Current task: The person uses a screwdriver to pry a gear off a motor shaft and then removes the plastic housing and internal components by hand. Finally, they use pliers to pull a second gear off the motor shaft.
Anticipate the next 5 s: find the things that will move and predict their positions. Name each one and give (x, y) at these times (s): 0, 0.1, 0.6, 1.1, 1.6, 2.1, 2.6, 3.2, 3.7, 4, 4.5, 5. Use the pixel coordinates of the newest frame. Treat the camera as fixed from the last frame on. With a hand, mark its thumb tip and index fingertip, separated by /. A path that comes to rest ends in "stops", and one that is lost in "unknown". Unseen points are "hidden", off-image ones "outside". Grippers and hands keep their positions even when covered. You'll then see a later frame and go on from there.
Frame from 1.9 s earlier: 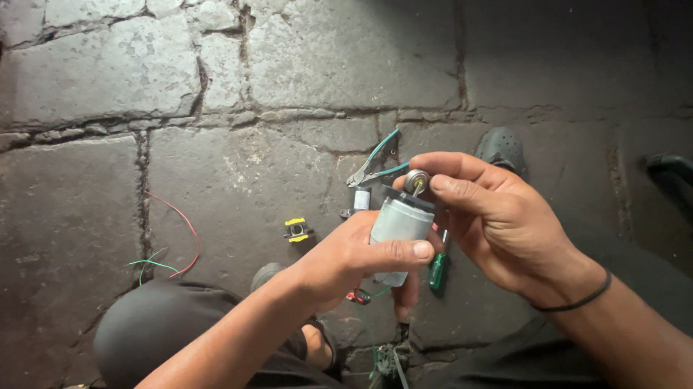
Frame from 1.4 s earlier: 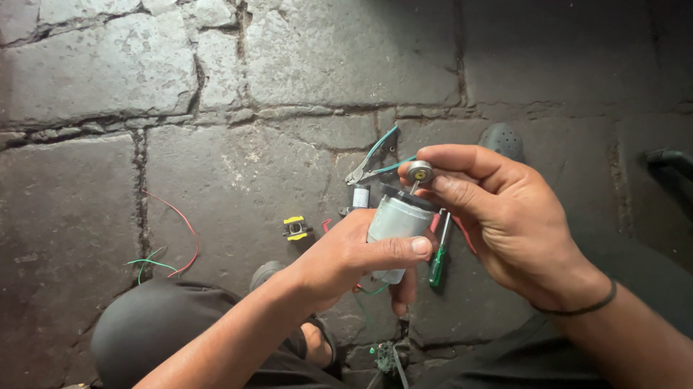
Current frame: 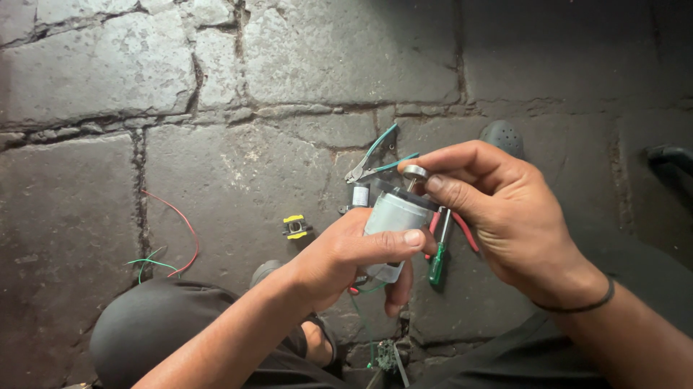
silver cylindrical DC motor: (394, 231) (393, 231) (395, 231) (398, 229) (395, 229) (383, 243) (388, 247) (384, 249) (384, 251) (384, 252) (384, 257) (384, 259)
metal bearing with yellow center: (416, 173) (415, 173) (416, 173) (420, 170) (417, 170) (408, 238) (429, 208) (410, 247) (404, 262) (405, 263) (405, 268) (404, 271)
black plastic mounting plate: (409, 196) (408, 196) (410, 192) (410, 190) (410, 194) (389, 245) (394, 248) (386, 254) (386, 261) (386, 261) (387, 268) (387, 270)
left hand: (414, 237)/(429, 252) (413, 237)/(429, 252) (411, 224)/(430, 248) (406, 214)/(429, 247) (409, 233)/(416, 258) (396, 286)/(410, 233) (393, 287)/(414, 236) (388, 287)/(405, 247) (387, 290)/(404, 252) (389, 293)/(403, 250) (388, 293)/(407, 258) (387, 297)/(407, 259)
right hand: (437, 179)/(420, 165) (437, 179)/(421, 165) (439, 171)/(420, 164) (441, 176)/(431, 164) (440, 184)/(432, 173) (428, 254)/(429, 182) (449, 227)/(454, 151) (426, 270)/(433, 191) (420, 281)/(429, 213) (422, 281)/(427, 219) (421, 283)/(417, 224) (416, 289)/(415, 233)

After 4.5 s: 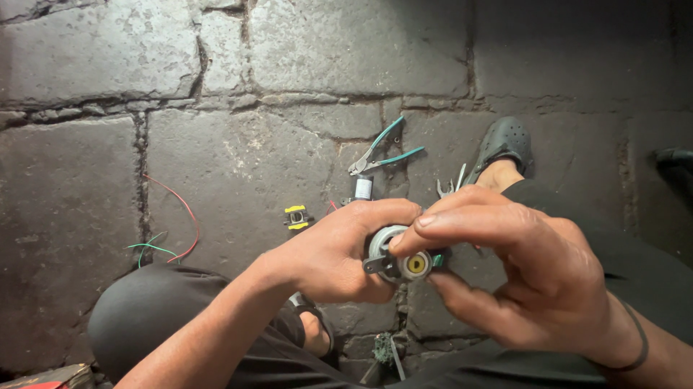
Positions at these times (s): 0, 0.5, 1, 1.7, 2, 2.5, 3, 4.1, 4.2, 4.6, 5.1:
silver cylindrical DC motor: (391, 251) (390, 253) (392, 255) (397, 257) (397, 256) (397, 249) (392, 237) (388, 224) (388, 223) (387, 218) (377, 196)
metal bearing with yellow center: (416, 264) (416, 267) (416, 271) (422, 276) (422, 272) (424, 260) (422, 247) (452, 220) (452, 221) (468, 181) (440, 193)
black plastic mounting plate: (393, 263) (393, 265) (393, 266) (398, 269) (398, 268) (399, 260) (397, 248) (398, 226) (398, 225) (395, 218) (384, 193)
left hand: (393, 288)/(414, 253) (393, 291)/(414, 254) (396, 295)/(413, 253) (408, 301)/(425, 253) (410, 300)/(421, 249) (413, 293)/(421, 241) (404, 278)/(417, 232) (391, 263)/(408, 215) (391, 260)/(405, 214) (393, 251)/(406, 213) (395, 229)/(395, 189)
right hand: (431, 279)/(432, 218) (426, 285)/(429, 227) (421, 292)/(429, 235) (396, 317)/(416, 254) (392, 320)/(425, 249) (395, 299)/(424, 239) (402, 272)/(411, 224) (462, 239)/(452, 196) (465, 238)/(452, 199) (472, 200)/(471, 166) (448, 204)/(436, 187)

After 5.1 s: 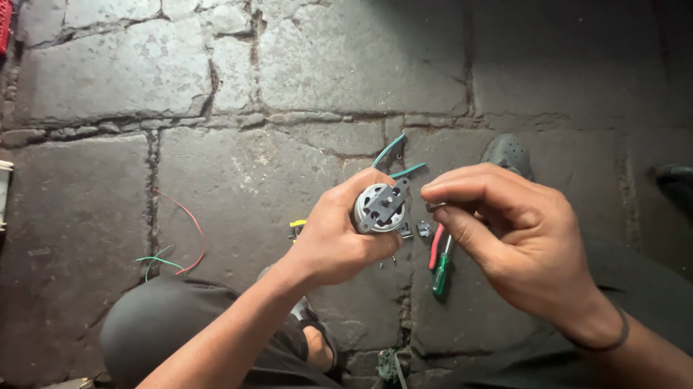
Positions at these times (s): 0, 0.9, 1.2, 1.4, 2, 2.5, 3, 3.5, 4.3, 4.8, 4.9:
silver cylindrical DC motor: (378, 209) (392, 236) (392, 234) (392, 228) (401, 244) (361, 232) (345, 213) (356, 208) (361, 217) (351, 201) (343, 195)
metal bearing with yellow center: (436, 205) hidden hidden hidden hidden hidden hidden (408, 258) stops
black plastic mounting plate: (384, 205) (401, 236) (400, 235) (401, 230) (448, 195) (482, 206) (436, 247) (399, 279) stops
red-handled pliers: (441, 236) (441, 236) (441, 236) (441, 236) (441, 236) (441, 236) (441, 236) (441, 236) (443, 222) (520, 161) (488, 173)
left hand: (395, 240)/(395, 202) (396, 272)/(400, 235) (402, 265)/(410, 228) (406, 263)/(408, 221) (400, 279)/(417, 241) (370, 260)/(376, 227) (370, 232)/(351, 210) (376, 229)/(360, 201) (376, 241)/(372, 206) (343, 196)/(357, 159) (326, 191)/(342, 160)
right hand: (444, 215)/(432, 199) (422, 252)/(416, 215) (422, 251)/(425, 218) (419, 257)/(436, 233) (478, 194)/(464, 183) (491, 188)/(477, 190) (401, 287)/(397, 283) (418, 244)/(420, 242) (463, 215)/(466, 229) (532, 173)/(501, 183) (503, 194)/(476, 201)

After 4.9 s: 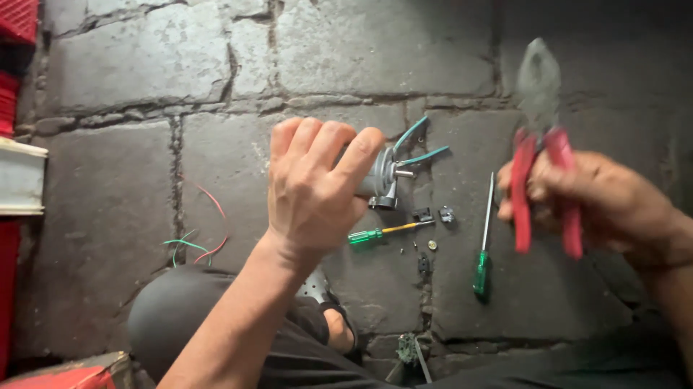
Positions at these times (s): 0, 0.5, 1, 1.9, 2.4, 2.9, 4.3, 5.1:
silver cylindrical DC motor: (375, 175) (376, 159) (380, 170) (383, 193) (389, 204) (395, 192) (392, 193) (414, 175)
red-handled pliers: hidden (482, 241) (488, 248) (475, 262) (478, 265) (476, 285) (480, 279) (531, 156)
left hand: (356, 171)/(374, 138) (382, 135)/(376, 130) (384, 145)/(388, 144) (382, 160)/(384, 171) (386, 177)/(390, 179) (395, 168)/(404, 164) (390, 178)/(401, 166) (437, 194)/(427, 171)
right hand: (543, 175)/(511, 183) (527, 288)/(525, 308) (541, 300)/(513, 318) (487, 325)/(477, 322) (477, 324)/(474, 323) (500, 350)/(483, 355) (509, 339)/(490, 349) (497, 207)/(502, 143)

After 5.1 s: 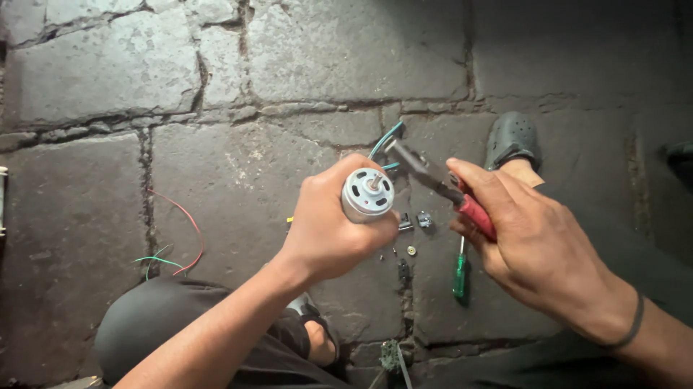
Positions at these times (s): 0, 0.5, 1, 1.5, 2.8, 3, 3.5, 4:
silver cylindrical DC motor: (367, 196) (390, 277) (387, 279) (386, 279) (388, 284) (388, 284) (384, 263) (388, 225)
red-handled pliers: (453, 196) (449, 226) (446, 230) (457, 231) (446, 240) (448, 241) (450, 239) (445, 212)
left hand: (391, 214)/(380, 191) (371, 323)/(396, 315) (371, 334)/(389, 323) (370, 333)/(388, 317) (372, 349)/(380, 331) (373, 350)/(381, 331) (394, 315)/(396, 301) (401, 257)/(398, 237)
right hand: (452, 224)/(453, 161) (449, 224)/(433, 171) (449, 231)/(433, 181) (454, 233)/(444, 190) (456, 243)/(437, 182) (461, 244)/(436, 186) (468, 239)/(454, 205) (463, 223)/(450, 191)

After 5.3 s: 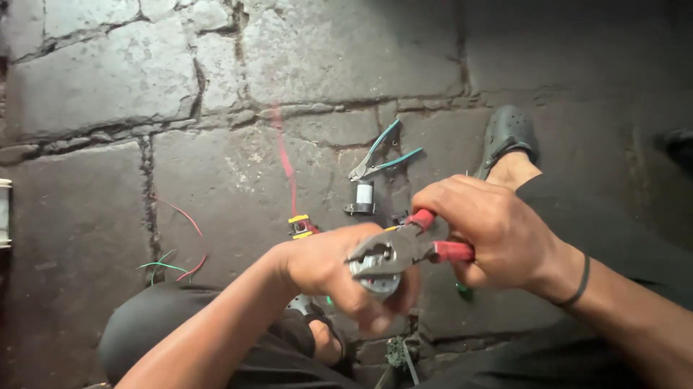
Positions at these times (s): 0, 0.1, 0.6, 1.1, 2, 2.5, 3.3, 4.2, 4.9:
silver cylindrical DC motor: (376, 273) (375, 229) (363, 213) (363, 203) (365, 214) (365, 208) (376, 219) (363, 220) (379, 202)
red-handled pliers: (424, 240) (428, 216) (418, 203) (419, 196) (422, 203) (426, 198) (428, 204) (428, 207) (443, 197)
left hand: (383, 334)/(401, 310) (403, 254)/(392, 233) (396, 213)/(373, 188) (395, 211)/(369, 186) (403, 226)/(374, 197) (395, 206)/(367, 176) (421, 247)/(373, 174) (392, 276)/(370, 192) (387, 241)/(389, 161)
right hand: (433, 244)/(420, 210) (436, 223)/(428, 193) (431, 210)/(423, 182) (438, 206)/(427, 174) (431, 208)/(429, 177) (439, 205)/(429, 171) (434, 210)/(428, 176) (437, 214)/(420, 182) (454, 216)/(428, 177)

